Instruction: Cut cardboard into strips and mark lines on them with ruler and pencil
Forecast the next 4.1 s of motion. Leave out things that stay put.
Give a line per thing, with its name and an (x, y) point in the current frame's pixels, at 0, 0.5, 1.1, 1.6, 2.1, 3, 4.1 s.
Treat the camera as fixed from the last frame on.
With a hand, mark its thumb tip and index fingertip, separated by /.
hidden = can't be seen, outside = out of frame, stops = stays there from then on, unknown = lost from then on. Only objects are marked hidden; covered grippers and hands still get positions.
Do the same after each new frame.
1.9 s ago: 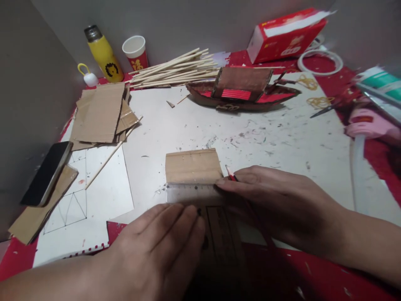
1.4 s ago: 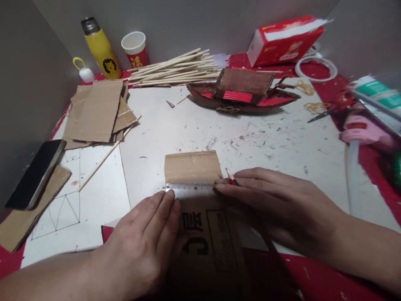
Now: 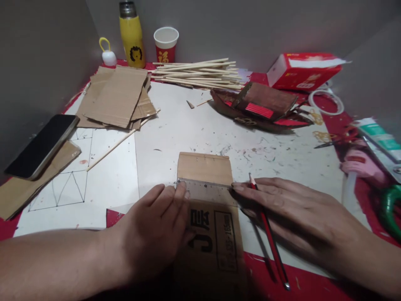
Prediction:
clear plastic ruler: (222, 195) (222, 194) (223, 193) (224, 194) (229, 193) (209, 193) (207, 192)
red and black pencil: (266, 226) (267, 226) (267, 226) (266, 226) (390, 184) (255, 150) (261, 154)
right hand: (262, 211)/(238, 189) (262, 211)/(239, 189) (263, 210)/(238, 189) (258, 208)/(233, 191) (290, 177)/(250, 178) (202, 170)/(203, 180) (202, 172)/(203, 182)

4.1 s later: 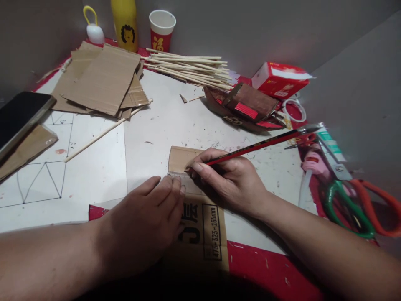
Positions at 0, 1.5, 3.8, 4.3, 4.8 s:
clear plastic ruler: (197, 186) (196, 185) (219, 206) (223, 202) (228, 203)
red and black pencil: (251, 149) (253, 150) (291, 237) (295, 235) (301, 238)
right hand: (194, 165)/(194, 176) (194, 166)/(193, 176) (256, 211)/(251, 194) (267, 211)/(253, 195) (277, 208)/(262, 196)

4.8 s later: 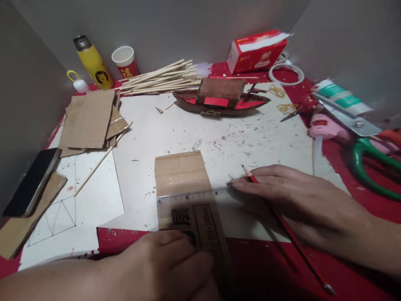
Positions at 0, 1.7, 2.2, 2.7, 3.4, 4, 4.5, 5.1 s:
printed cardboard strip: (187, 216) (188, 213) (186, 209) (188, 210) (192, 213) (193, 207) stops
clear plastic ruler: (211, 202) (229, 153) (228, 151) (228, 152) (226, 156) (218, 186) (202, 192) (198, 188)
red and black pencil: (283, 226) (307, 193) (306, 192) (302, 190) (296, 188) (285, 208) (265, 212) (266, 207)
left hand: (209, 281)/(204, 283) (164, 162)/(158, 146) (156, 157)/(149, 154) (157, 159)/(151, 155) (156, 163)/(155, 154) (181, 245)/(193, 223) (194, 243)/(188, 210) (196, 243)/(189, 208)
right hand: (264, 197)/(234, 190) (259, 174)/(256, 153) (257, 170)/(256, 152) (256, 172)/(257, 154) (251, 174)/(252, 155) (251, 193)/(236, 177) (243, 189)/(219, 179) (236, 191)/(219, 173)

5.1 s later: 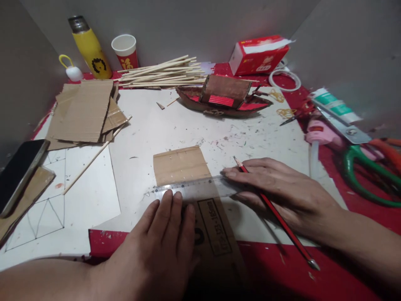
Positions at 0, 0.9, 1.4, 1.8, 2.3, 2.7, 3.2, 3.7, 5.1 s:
printed cardboard strip: (195, 207) (195, 207) (190, 207) (211, 230) (190, 179) (207, 192) (214, 200) stops
clear plastic ruler: (202, 189) (234, 152) (255, 136) (261, 132) (282, 127) (261, 134) (222, 185) hidden (199, 212)
red and black pencil: (273, 211) (341, 197) (350, 192) (348, 192) (364, 192) (362, 202) (327, 240) hidden (230, 204)
left hand: (199, 248)/(192, 209) (207, 276)/(191, 211) (180, 178)/(168, 153) (191, 188)/(172, 188) (141, 197)/(143, 185) (150, 214)/(144, 226) (159, 281)/(172, 264) (154, 286)/(172, 272) (166, 245)/(166, 213)
right hand: (239, 193)/(225, 174) (279, 172)/(275, 148) (290, 167)/(302, 138) (302, 170)/(298, 136) (310, 165)/(311, 134) (298, 172)/(306, 144) (268, 204)/(262, 184) unknown

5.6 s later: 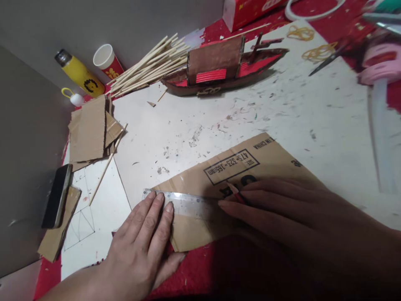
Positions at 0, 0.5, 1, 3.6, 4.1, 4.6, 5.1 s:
left hand: (179, 246)/(172, 208) (179, 245)/(172, 209) (177, 245)/(176, 212) (183, 254)/(175, 212) (180, 252)/(176, 211) (179, 248)/(175, 212) (178, 246)/(175, 211)

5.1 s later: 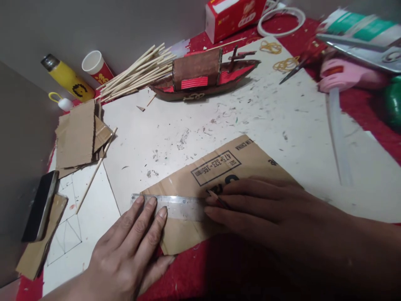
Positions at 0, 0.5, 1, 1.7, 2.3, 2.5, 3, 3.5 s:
left hand: (168, 250)/(164, 215) (169, 254)/(164, 215) (173, 258)/(163, 214) (168, 251)/(164, 213) (169, 254)/(163, 214) (169, 255)/(164, 214) (168, 252)/(164, 213) (167, 251)/(163, 214)

